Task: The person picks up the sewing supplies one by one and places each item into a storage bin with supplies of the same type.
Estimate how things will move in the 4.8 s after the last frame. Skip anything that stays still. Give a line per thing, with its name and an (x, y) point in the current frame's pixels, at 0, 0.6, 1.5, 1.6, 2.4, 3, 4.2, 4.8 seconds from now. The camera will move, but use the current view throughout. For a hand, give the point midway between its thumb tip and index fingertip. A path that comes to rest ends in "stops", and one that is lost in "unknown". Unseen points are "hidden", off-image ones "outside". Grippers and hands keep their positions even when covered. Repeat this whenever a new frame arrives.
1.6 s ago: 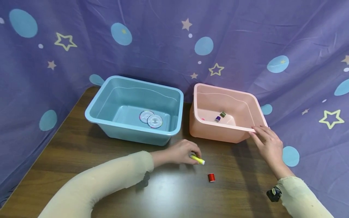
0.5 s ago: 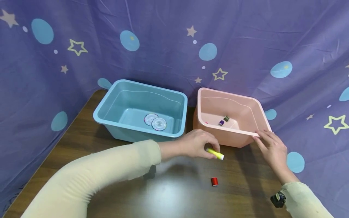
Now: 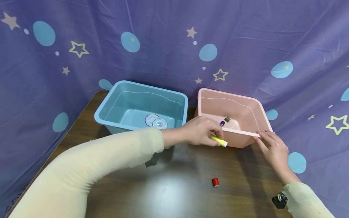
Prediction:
yellow thread spool: (219, 141) (225, 123) (231, 107) (233, 108) (237, 113) (238, 117) hidden hidden
left hand: (216, 143) (221, 125) (227, 109) (229, 109) (234, 115) (234, 119) (231, 115) (223, 114)

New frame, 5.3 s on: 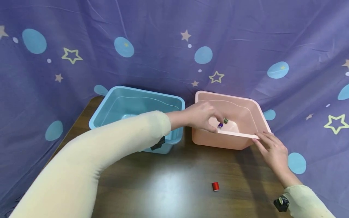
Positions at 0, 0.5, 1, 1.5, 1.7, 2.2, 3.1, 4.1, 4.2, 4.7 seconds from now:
red thread spool: (216, 187) (216, 187) (216, 187) (216, 187) (216, 187) (216, 187) (216, 187) (215, 183) (214, 183) (215, 179)
left hand: (217, 128) (216, 145) (214, 158) (214, 171) (214, 174) (212, 179) (215, 185) (213, 186) (213, 185) (213, 182)

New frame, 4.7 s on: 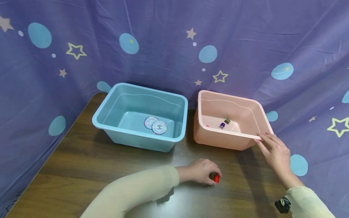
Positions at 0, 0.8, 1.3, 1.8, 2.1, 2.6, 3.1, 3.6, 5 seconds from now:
red thread spool: (216, 178) (222, 172) (229, 167) (232, 160) (233, 155) (233, 142) (235, 131) (238, 120) (237, 110)
left hand: (214, 181) (220, 175) (226, 170) (229, 162) (230, 156) (230, 144) (232, 133) (235, 123) (235, 113)

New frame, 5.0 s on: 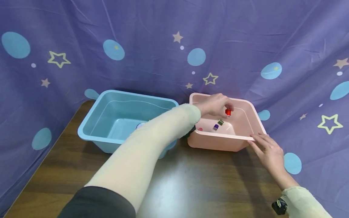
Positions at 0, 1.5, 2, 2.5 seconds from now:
red thread spool: (228, 112) (225, 119) hidden hidden
left hand: (226, 115) (222, 122) (222, 121) (217, 117)

